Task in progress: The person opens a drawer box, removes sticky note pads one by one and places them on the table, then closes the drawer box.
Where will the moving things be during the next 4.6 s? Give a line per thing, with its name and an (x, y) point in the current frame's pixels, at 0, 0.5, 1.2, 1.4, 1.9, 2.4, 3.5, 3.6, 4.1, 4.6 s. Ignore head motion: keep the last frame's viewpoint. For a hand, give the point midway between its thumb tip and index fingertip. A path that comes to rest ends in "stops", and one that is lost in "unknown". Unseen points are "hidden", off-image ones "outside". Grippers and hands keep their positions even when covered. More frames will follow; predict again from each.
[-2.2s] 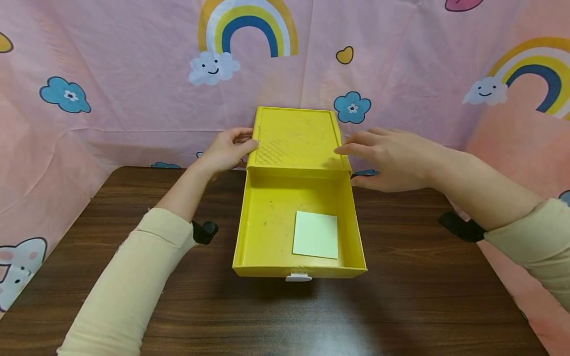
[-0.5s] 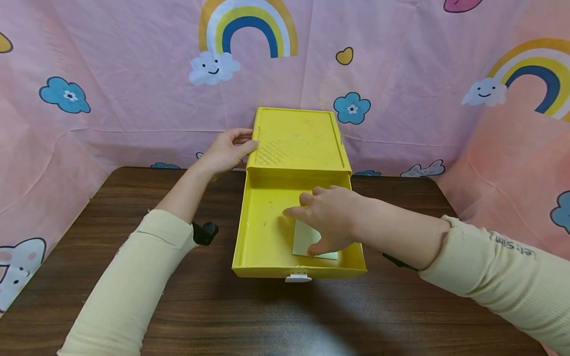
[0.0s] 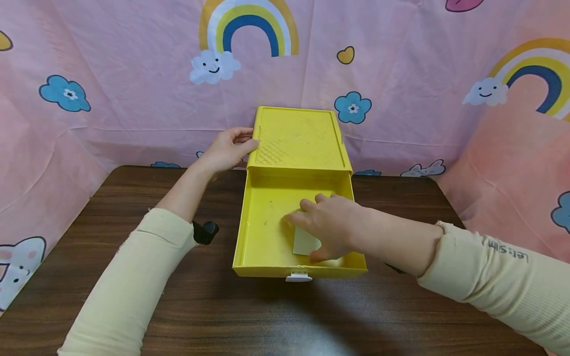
light green sticky note pad: (308, 239) (310, 239) (310, 236) (309, 237) (306, 234) (305, 233) (310, 227) (311, 225) (316, 216) (332, 204)
right hand: (289, 239) (290, 241) (294, 238) (293, 238) (288, 235) (290, 236) (296, 229) (297, 228) (303, 221) (319, 212)

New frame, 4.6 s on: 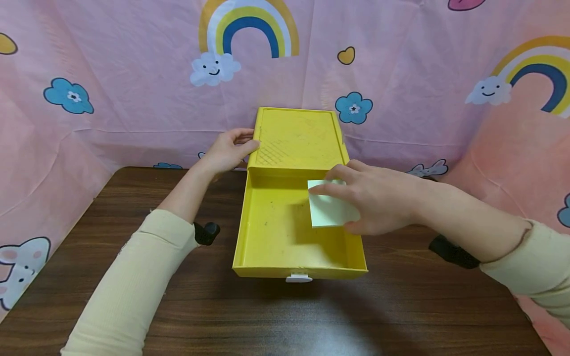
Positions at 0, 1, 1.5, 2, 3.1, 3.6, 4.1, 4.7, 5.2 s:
light green sticky note pad: (330, 205) (365, 198) (375, 198) (382, 201) (374, 226) (374, 231) stops
right hand: (319, 213) (350, 203) (360, 202) (367, 205) (360, 227) (362, 232) stops

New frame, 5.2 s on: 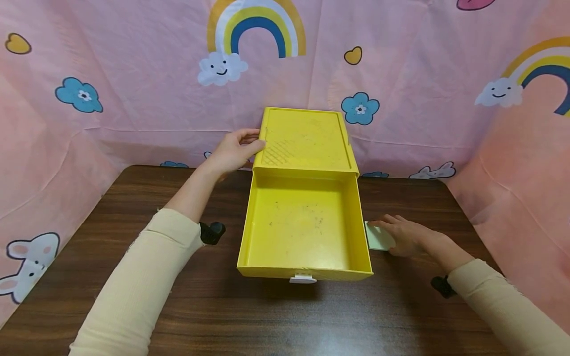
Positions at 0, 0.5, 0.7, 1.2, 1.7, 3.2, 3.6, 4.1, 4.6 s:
right hand: (369, 237) (366, 236) (365, 236) (364, 235) (363, 235) (364, 231) (365, 221) (368, 212) (372, 204)

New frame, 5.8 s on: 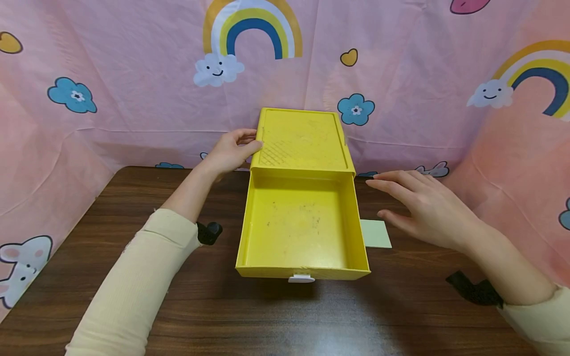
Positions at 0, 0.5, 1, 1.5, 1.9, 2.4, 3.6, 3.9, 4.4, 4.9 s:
right hand: (364, 200) (349, 211) (336, 231) (318, 257) (305, 282) (299, 284) (293, 275) (292, 275) (292, 276) (295, 265)

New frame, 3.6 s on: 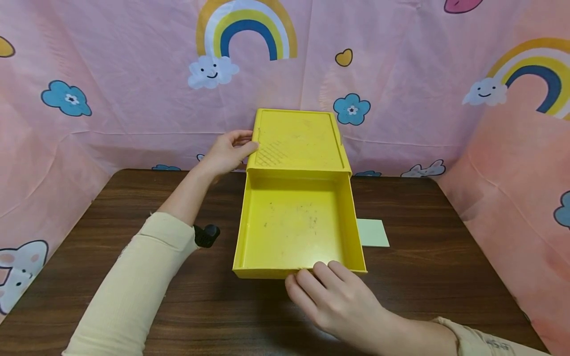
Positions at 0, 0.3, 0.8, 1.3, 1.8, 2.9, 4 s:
yellow plastic drawer with white handle: (298, 224) (298, 225) (298, 225) (299, 221) (299, 212) (298, 197) (295, 187)
right hand: (289, 276) (288, 276) (288, 277) (290, 266) (292, 244) (290, 208) (286, 185)

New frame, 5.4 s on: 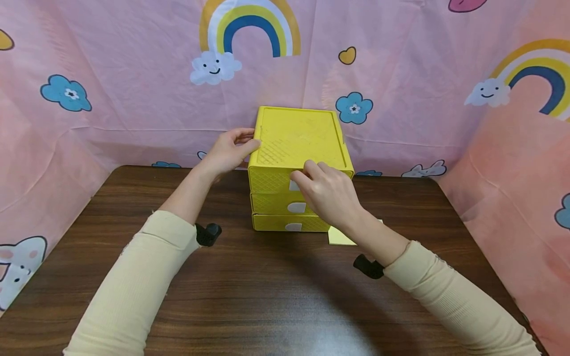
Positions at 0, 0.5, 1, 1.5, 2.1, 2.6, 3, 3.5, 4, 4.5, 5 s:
right hand: (288, 177) (289, 177) (292, 184) (294, 195) (293, 205) (290, 208) (291, 206) (292, 203) (291, 205) (291, 209) (291, 216)

